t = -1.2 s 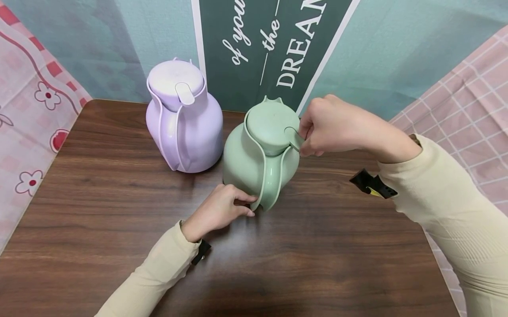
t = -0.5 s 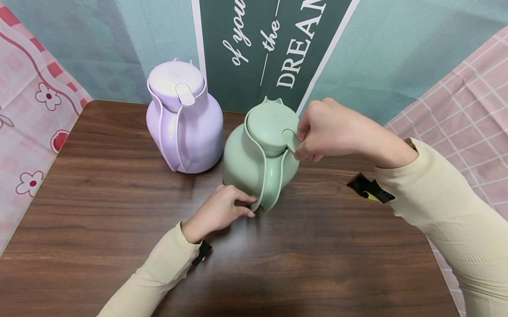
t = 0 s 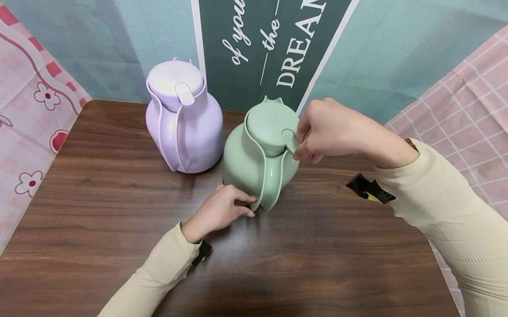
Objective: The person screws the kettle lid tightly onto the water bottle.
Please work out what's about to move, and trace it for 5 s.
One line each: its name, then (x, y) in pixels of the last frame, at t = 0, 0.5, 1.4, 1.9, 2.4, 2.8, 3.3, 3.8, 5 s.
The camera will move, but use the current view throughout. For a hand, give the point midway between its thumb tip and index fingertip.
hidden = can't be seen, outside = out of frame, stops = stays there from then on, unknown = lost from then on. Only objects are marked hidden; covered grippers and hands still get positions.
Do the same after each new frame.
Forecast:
right hand: (307, 155) (306, 155) (307, 155) (303, 157) (306, 172) (303, 182) (288, 191) (285, 192) (281, 187)

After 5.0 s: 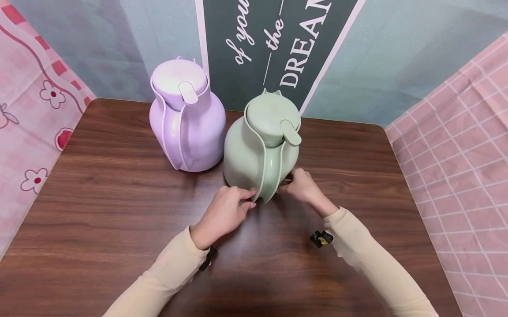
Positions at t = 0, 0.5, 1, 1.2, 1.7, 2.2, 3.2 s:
green thermos kettle: (261, 151) (259, 144) (261, 137) (262, 136) (261, 131) (262, 128) (261, 124)
green kettle lid: (273, 116) (271, 107) (273, 101) (273, 99) (273, 95) (273, 90) (272, 86)
left hand: (262, 199) (260, 187) (262, 180) (262, 178) (263, 172) (263, 167) (262, 162)
right hand: (283, 187) (281, 176) (282, 170) (282, 169) (283, 164) (283, 159) (281, 156)

